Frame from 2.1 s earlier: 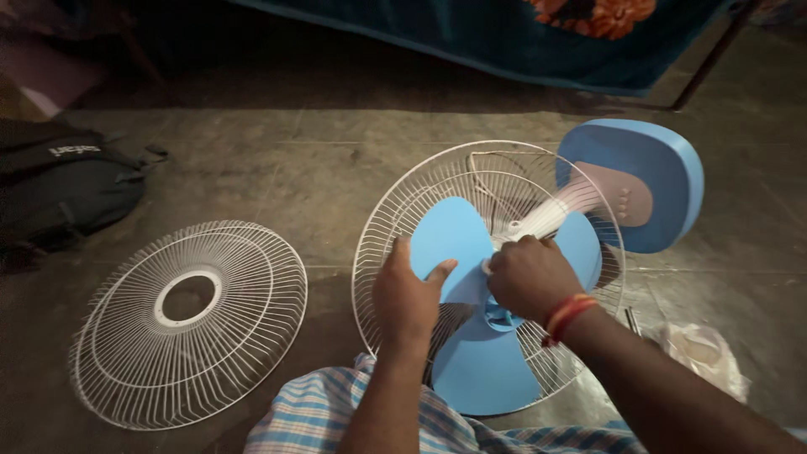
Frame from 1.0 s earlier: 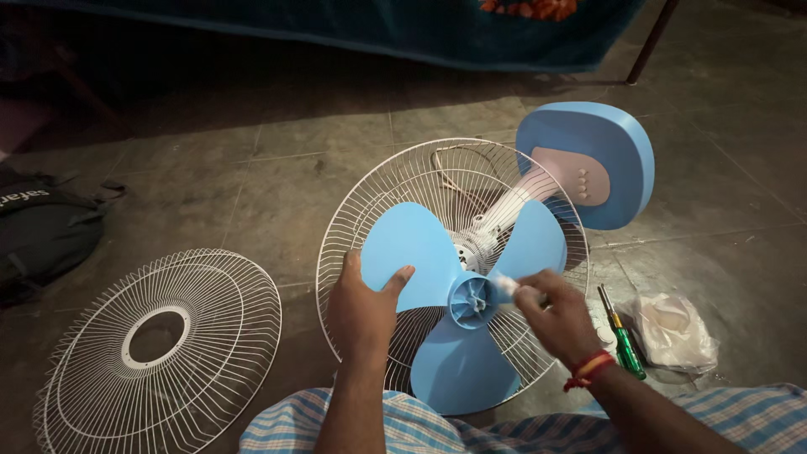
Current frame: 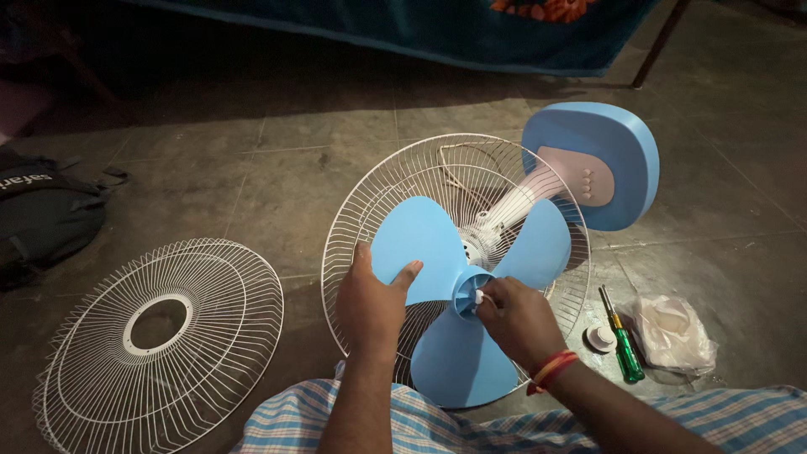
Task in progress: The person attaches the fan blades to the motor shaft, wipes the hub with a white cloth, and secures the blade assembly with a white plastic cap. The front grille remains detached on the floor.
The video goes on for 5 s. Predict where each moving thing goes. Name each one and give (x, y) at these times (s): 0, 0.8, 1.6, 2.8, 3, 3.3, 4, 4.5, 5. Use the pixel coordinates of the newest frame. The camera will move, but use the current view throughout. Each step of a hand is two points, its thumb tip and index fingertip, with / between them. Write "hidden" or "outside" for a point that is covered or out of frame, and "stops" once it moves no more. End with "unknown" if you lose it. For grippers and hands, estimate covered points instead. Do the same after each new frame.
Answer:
blue three-blade fan propeller: (475, 291) (479, 293) (474, 291) (473, 294) (475, 294) (478, 291) (487, 253) (529, 339) (487, 306)
small white cloth: (482, 296) (544, 277) (504, 307) (490, 309) (489, 306) (491, 299) (675, 200) (612, 221) (560, 238)
left hand: (421, 265)/(373, 246) (419, 266)/(371, 248) (417, 266)/(372, 251) (419, 267)/(374, 247) (420, 267)/(372, 246) (421, 268)/(374, 247) (408, 261)/(411, 249) outside/(572, 438) (441, 321)/(403, 281)
right hand: (482, 303)/(486, 298) (549, 269)/(550, 262) (482, 305)/(484, 295) (481, 317)/(487, 310) (481, 314)/(486, 312) (487, 300)/(503, 281) (681, 206)/(681, 201) (546, 303)/(521, 307) (561, 241)/(566, 235)

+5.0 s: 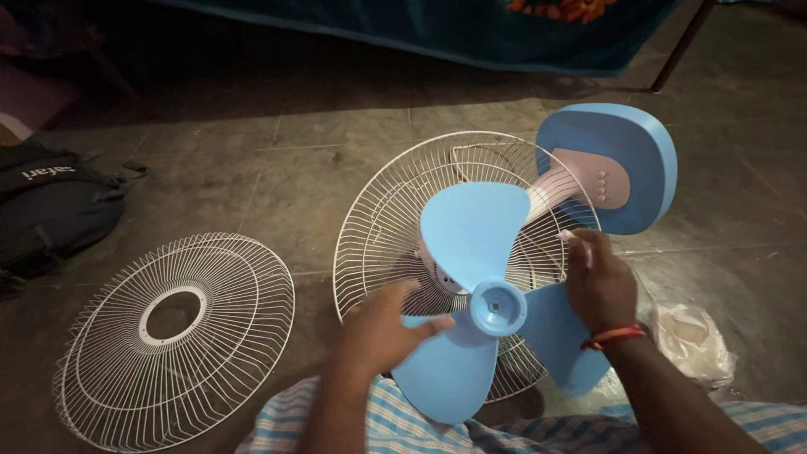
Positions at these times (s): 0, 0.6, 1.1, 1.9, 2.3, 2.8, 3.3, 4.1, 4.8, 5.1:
blue three-blade fan propeller: (497, 308) (488, 328) (484, 308) (504, 297) (498, 299) (494, 273) (468, 263) (475, 268) stops
small white cloth: (571, 241) (489, 311) (474, 324) (466, 311) (480, 322) (549, 270) (449, 330) (512, 315) (512, 240) (511, 227)
left hand: (451, 322)/(413, 281) (472, 344)/(452, 330) (460, 325)/(448, 323) (461, 324)/(463, 323) (463, 323)/(459, 323) (447, 304)/(448, 303) (447, 300)/(449, 300) (447, 296)/(446, 297) (446, 291)/(445, 282) (448, 290)/(447, 283)
right hand: (573, 245)/(578, 238) (501, 327)/(501, 320) (490, 328)/(485, 322) (480, 336)/(468, 323) (495, 354)/(481, 334) (550, 298)/(554, 277) (467, 352)/(461, 344) (511, 340)/(515, 336) (509, 254)/(508, 234) (512, 236)/(509, 222)

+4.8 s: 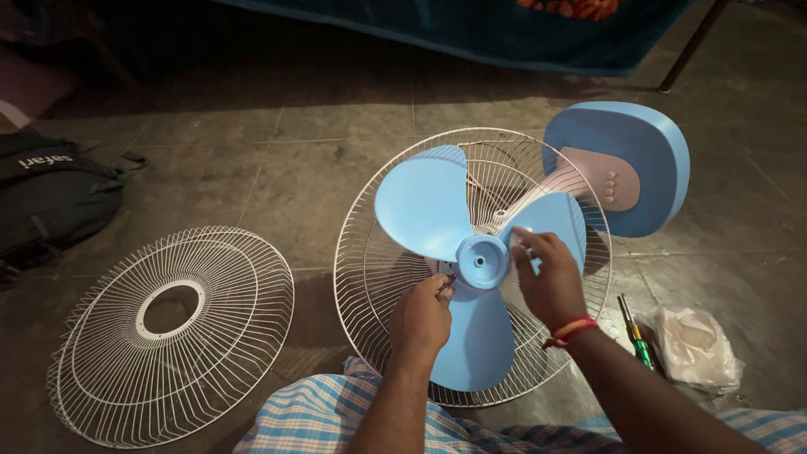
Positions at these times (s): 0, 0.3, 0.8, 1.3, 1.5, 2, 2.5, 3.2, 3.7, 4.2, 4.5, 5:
blue three-blade fan propeller: (482, 261) (481, 261) (482, 260) (484, 264) (481, 265) (488, 257) (492, 259) (419, 206) (484, 266) (477, 261) (480, 278) (505, 290)
small white cloth: (518, 237) (518, 223) (516, 236) (455, 223) (433, 225) (512, 246) (590, 267) (566, 284) (671, 315) (646, 334) (642, 324) (642, 324)
left hand: (450, 288)/(449, 279) (453, 287)/(451, 280) (453, 288)/(451, 281) (460, 293)/(457, 297) (458, 302)/(459, 297) (451, 298)/(452, 294) (447, 267)/(442, 275) (414, 252)/(396, 256) (456, 288)/(429, 283) (451, 284)/(428, 282) (455, 293)/(433, 290) (473, 301)/(457, 295)
right hand: (515, 251)/(514, 231) (518, 234)/(515, 219) (517, 243)/(515, 232) (474, 236)/(466, 223) (445, 228)/(436, 222) (402, 247)/(387, 237) (594, 266)/(605, 257) (581, 272)/(572, 266) (645, 284)/(652, 284) (641, 315)/(646, 309) (621, 247)/(624, 236) (516, 282)/(524, 274)

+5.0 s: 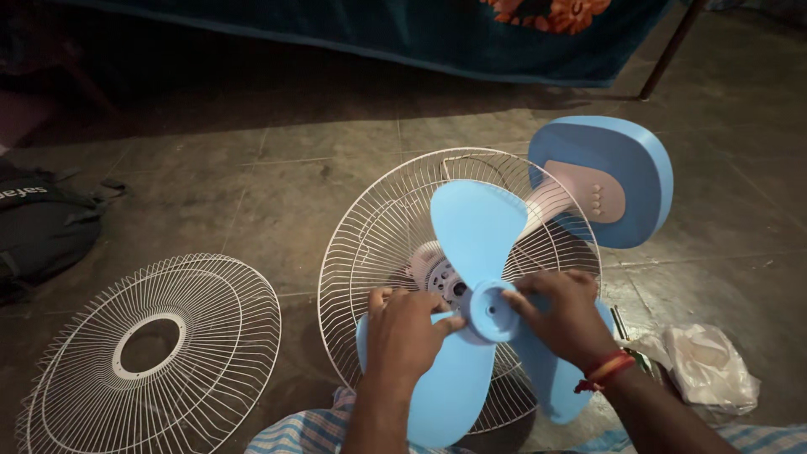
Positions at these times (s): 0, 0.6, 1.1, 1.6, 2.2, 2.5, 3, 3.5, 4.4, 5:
blue three-blade fan propeller: (492, 310) (501, 318) (516, 301) (484, 298) (469, 291) (471, 289) (473, 286) (475, 288) (478, 297) (471, 292)
left hand: (459, 324)/(444, 318) (412, 281)/(415, 260) (447, 308)/(463, 293) (389, 306)/(406, 307) (459, 301)/(456, 301) (467, 296)/(455, 288) (468, 292)/(450, 282) (470, 299)/(453, 286) (474, 305)/(463, 296) (468, 299)/(452, 288)
right hand: (503, 302)/(512, 292) (504, 320)/(501, 300) (519, 300)/(512, 300) (483, 301)/(483, 302) (484, 291)/(476, 306) (485, 294)/(476, 306) (484, 290)/(475, 302) (486, 291)/(478, 303) (488, 300)/(481, 314) (480, 298)/(478, 305)

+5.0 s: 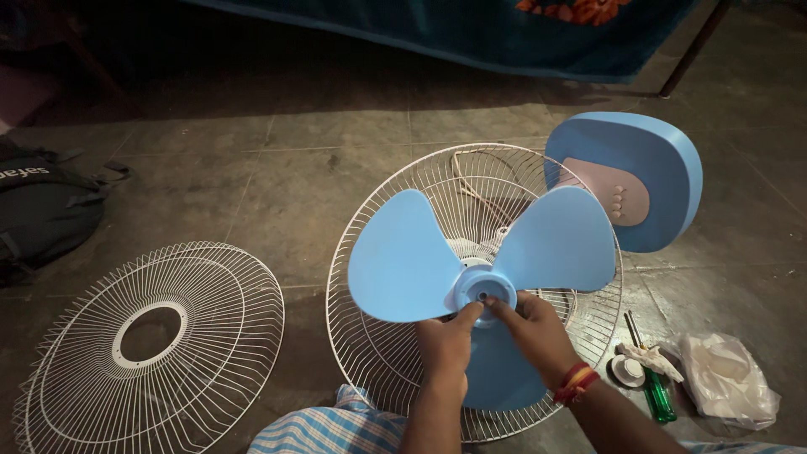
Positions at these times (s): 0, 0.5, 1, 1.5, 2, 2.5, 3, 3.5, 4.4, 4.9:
blue three-blade fan propeller: (484, 295) (507, 291) (608, 294) (622, 306) (572, 290) (510, 291) (494, 293) (494, 301) stops
left hand: (482, 303)/(465, 290) (501, 302)/(471, 281) (502, 302)/(509, 285) (548, 346)/(557, 331) (514, 321)/(534, 299) (482, 317)/(485, 308) (490, 310)/(472, 284) (491, 310)/(470, 287) (487, 313)/(468, 297) (485, 312)/(459, 295)
right hand: (493, 302)/(490, 308) (515, 286)/(498, 297) (610, 295)/(573, 299) (596, 291)/(556, 306) (581, 284)/(547, 294) (508, 302)/(500, 306) (506, 302)/(487, 307) (504, 305)/(493, 312) (502, 310)/(492, 320) (497, 309)/(489, 322)

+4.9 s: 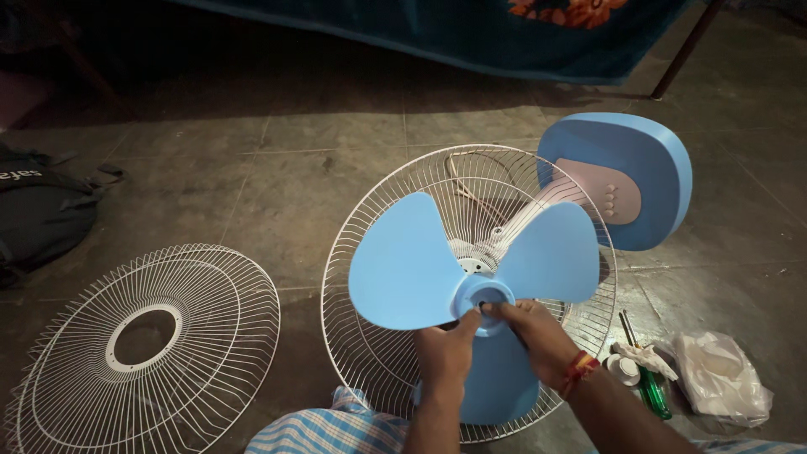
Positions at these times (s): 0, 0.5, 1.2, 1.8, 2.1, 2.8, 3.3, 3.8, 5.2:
left hand: (479, 312)/(454, 295) (472, 302)/(432, 298) (349, 245)/(339, 256) (387, 263)/(365, 269) (353, 247)/(356, 263) (343, 246)/(352, 267) (346, 246)/(354, 259) (340, 247)/(358, 276) (350, 249)/(363, 274)
right hand: (491, 309)/(483, 322) (492, 300)/(494, 335) (470, 339)/(465, 268) (488, 319)/(509, 330) (481, 320)/(449, 308) (513, 310)/(534, 337) (502, 327)/(518, 313) (482, 320)/(477, 274) (464, 327)/(496, 276)

